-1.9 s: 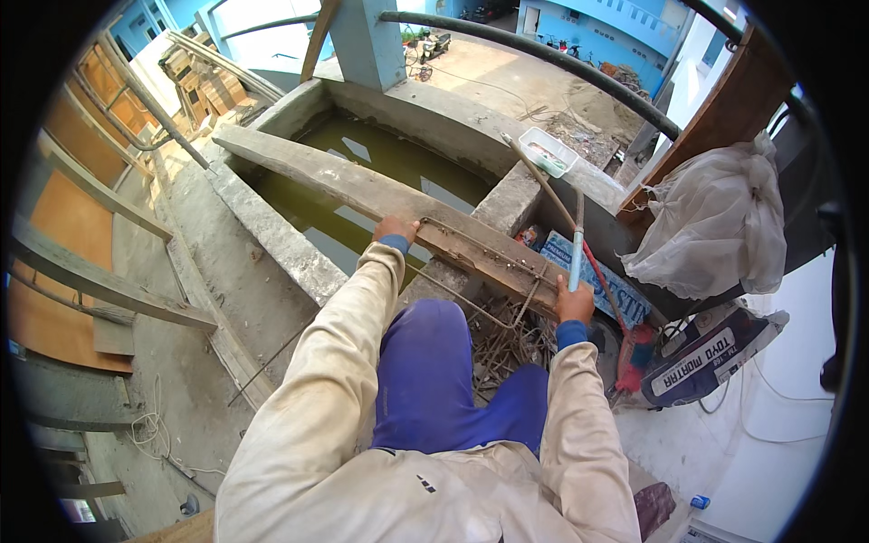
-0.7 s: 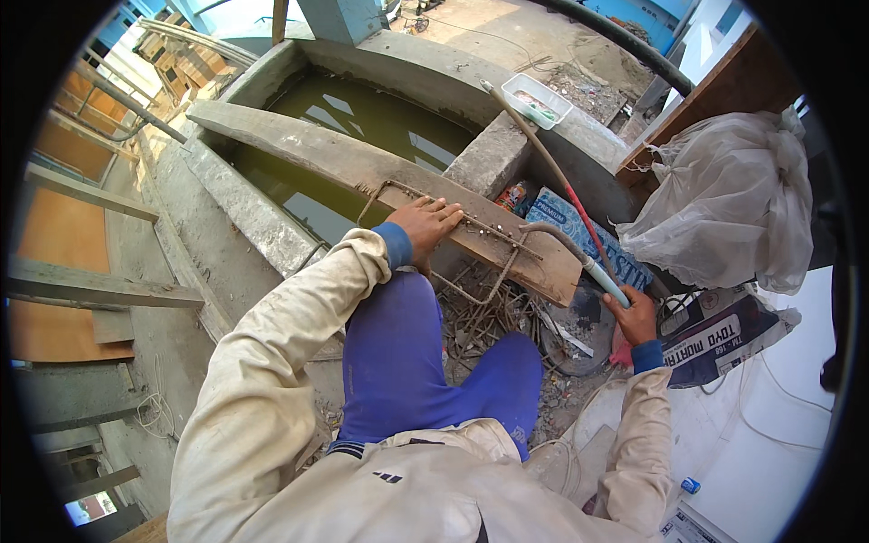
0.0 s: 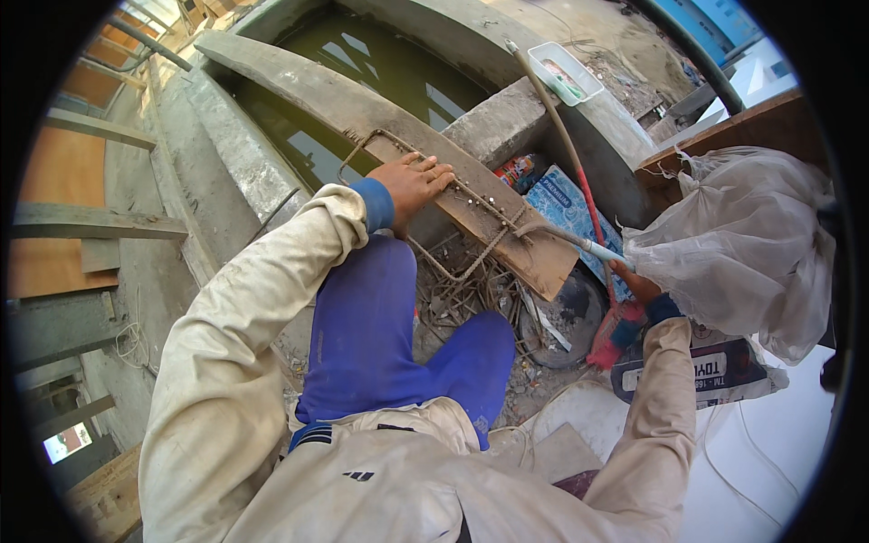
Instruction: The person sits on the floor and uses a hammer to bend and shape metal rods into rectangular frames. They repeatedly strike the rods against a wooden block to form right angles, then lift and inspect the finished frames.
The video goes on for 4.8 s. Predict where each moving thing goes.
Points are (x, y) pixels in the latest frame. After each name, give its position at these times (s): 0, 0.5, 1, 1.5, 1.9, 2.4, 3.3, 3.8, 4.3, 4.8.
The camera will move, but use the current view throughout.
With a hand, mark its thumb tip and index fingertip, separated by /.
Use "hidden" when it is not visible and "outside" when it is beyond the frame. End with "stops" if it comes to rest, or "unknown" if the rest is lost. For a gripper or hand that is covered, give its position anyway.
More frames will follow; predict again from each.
rebar bending tool with light blue handle: (581, 243) (579, 267) (564, 304) (521, 328) (466, 301) (498, 342) (543, 279) (535, 279) (531, 287) (507, 273)
rectangular bent rebar frame: (451, 193) (452, 194) (455, 192) (455, 196) (448, 187) (444, 183) (461, 250) (467, 246) (462, 250) (466, 253)
left hand: (398, 234)/(451, 173) (401, 231)/(454, 170) (405, 232)/(459, 170) (410, 235)/(460, 174) (409, 234)/(459, 173) (408, 202)/(431, 192) (475, 261)/(428, 207) (487, 285)/(429, 207) (475, 276)/(430, 203) (474, 277)/(431, 202)
right hand: (615, 260)/(619, 268) (597, 293)/(612, 304) (566, 353)/(561, 374) (480, 386)/(483, 402) (404, 327)/(392, 343) (456, 384)/(450, 399) (478, 294)/(487, 280) (473, 295)/(474, 285) (498, 324)/(497, 318) (493, 307)/(479, 298)

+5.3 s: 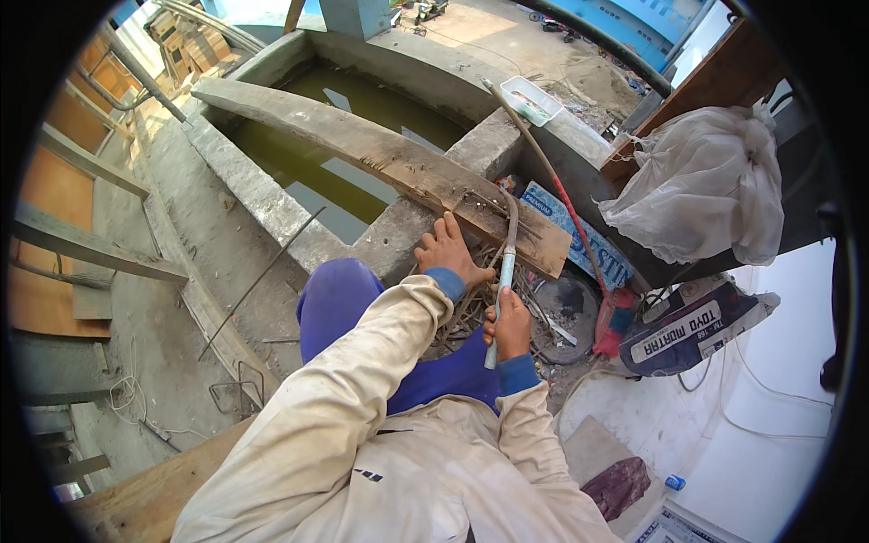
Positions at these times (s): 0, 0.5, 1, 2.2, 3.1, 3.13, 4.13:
rebar bending tool with light blue handle: (509, 257) (542, 279) (542, 296) (572, 234) (575, 241) (576, 241) (571, 270)
right hand: (509, 286)/(493, 288) (529, 304)/(510, 295) (536, 329)/(520, 328) (593, 239)/(603, 250) (593, 251)/(597, 255) (592, 252)/(597, 255) (579, 283)/(588, 301)

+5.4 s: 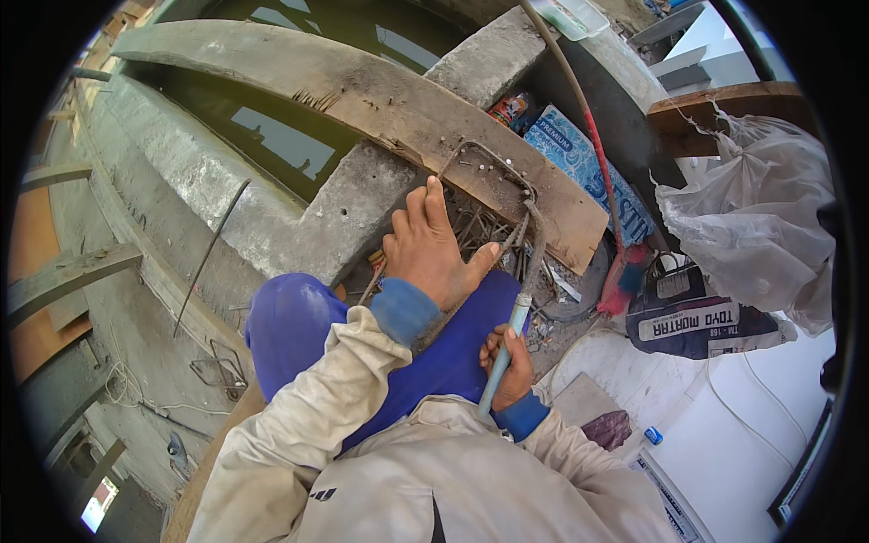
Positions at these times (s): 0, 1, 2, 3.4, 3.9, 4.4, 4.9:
rebar bending tool with light blue handle: (523, 301) (571, 318) (652, 264) (560, 318) (529, 310) (534, 247) (545, 258)
rectangular bent rebar frame: (462, 228) (441, 231) (584, 250) (501, 255) (468, 261) (450, 258) (451, 259)
left hand: (487, 248)/(428, 180) (426, 334)/(417, 309) (605, 273)/(608, 247) (450, 230)/(450, 210) (402, 290)/(415, 278) (373, 274)/(386, 265) (379, 288)/(388, 272)
right hand: (512, 328)/(498, 336) (539, 339)/(528, 324) (595, 265)/(614, 232) (513, 334)/(508, 318) (492, 336)/(489, 319) (493, 277)/(484, 265) (498, 272)/(485, 262)

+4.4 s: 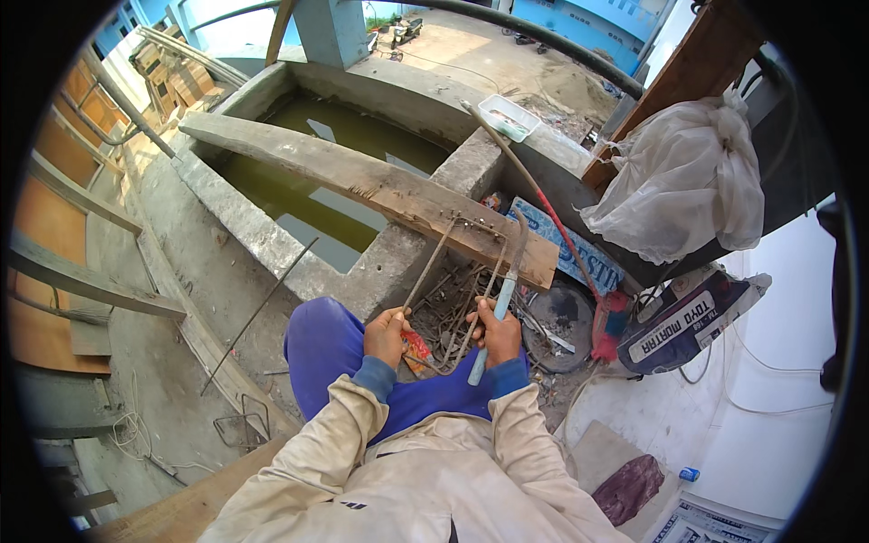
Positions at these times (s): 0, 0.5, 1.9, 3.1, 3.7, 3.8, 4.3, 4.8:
rebar bending tool with light blue handle: (511, 278) (521, 287) (502, 281) (499, 311) (491, 309) (496, 309) (489, 280) (520, 256)
rectangular bent rebar frame: (454, 296) (454, 297) (452, 289) (449, 294) (454, 294) (452, 291) (440, 288) (456, 243)
left hand: (399, 311)/(409, 308) (404, 317)/(410, 310) (411, 284)/(417, 262) (414, 288)/(419, 269) (415, 287)/(418, 267) (413, 290)/(416, 273) (404, 290)/(409, 291) (381, 267)/(394, 265)
right hand: (485, 302)/(479, 301) (489, 301)/(480, 300) (486, 302)/(480, 304) (488, 345)/(474, 354) (467, 340)/(460, 355) (473, 342)/(470, 357) (467, 302)/(461, 297) (482, 282)/(475, 272)

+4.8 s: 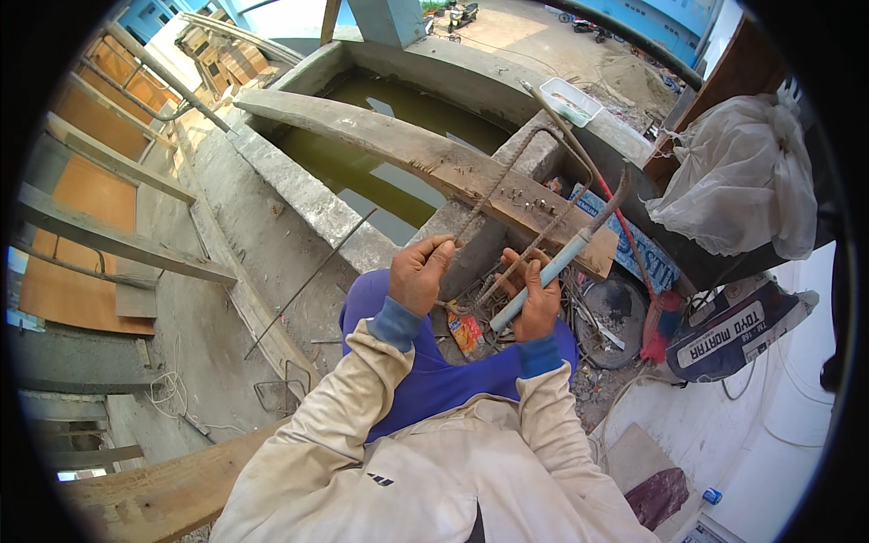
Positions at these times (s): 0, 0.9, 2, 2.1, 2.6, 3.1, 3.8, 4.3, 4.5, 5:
rebar bending tool with light blue handle: (580, 240) (550, 319) (617, 260) (649, 279) (677, 271) (664, 265) (666, 261) (663, 261) (662, 260) (619, 236)
rectangular bent rebar frame: (516, 224) (280, 392) stops
long thin rebar rod: (307, 281) (307, 281) (547, 261) (514, 215) (556, 219) (552, 214) (555, 217) (556, 218) (551, 218) (557, 224)
left hand: (440, 239)/(453, 239) (297, 340)/(286, 337) (576, 283)/(581, 269) (570, 267)/(580, 251) (528, 232)/(536, 197) (514, 224)/(526, 193) (511, 226)/(524, 195) (498, 216)/(503, 184) (495, 217)/(502, 184) unknown
right hand: (540, 264)/(534, 254) (536, 352)/(538, 351) (610, 305)/(618, 313) (635, 319)/(640, 327) (669, 305)/(676, 308) (658, 299)/(663, 302) (661, 294)/(668, 297) (660, 295)/(665, 296) (661, 295)/(666, 296) (641, 239)/(647, 249)

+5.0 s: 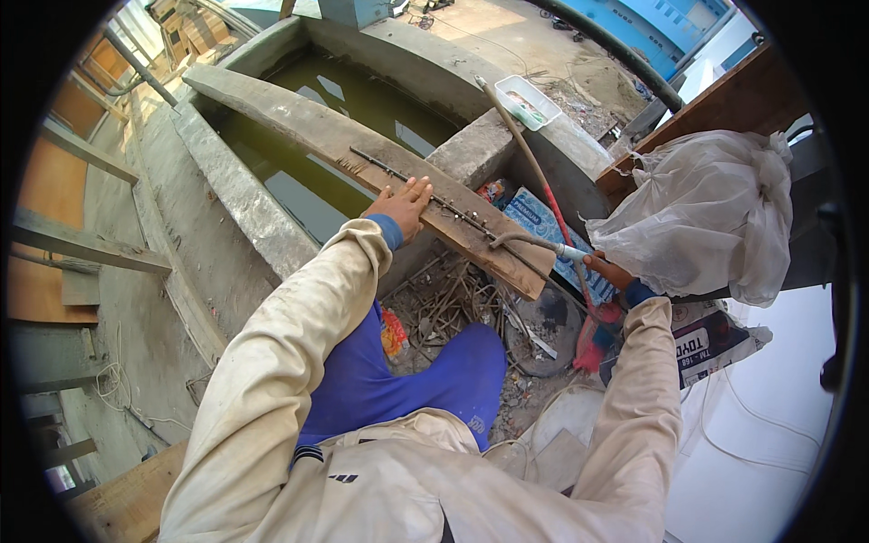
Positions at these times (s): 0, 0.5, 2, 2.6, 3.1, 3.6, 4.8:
rebar bending tool with light blue handle: (559, 250) (556, 259) (548, 295) (514, 308) (505, 309) (480, 309) (501, 304)
long thin rebar rod: (491, 235) (496, 243) (518, 276) (498, 298) (480, 307) (443, 306) (443, 302)
right hand: (583, 256)/(589, 264) (579, 270)/(583, 282) (555, 342)/(559, 368) (506, 358)/(510, 380) (484, 356)/(485, 379) (446, 349)/(439, 370) (445, 344)/(444, 335)

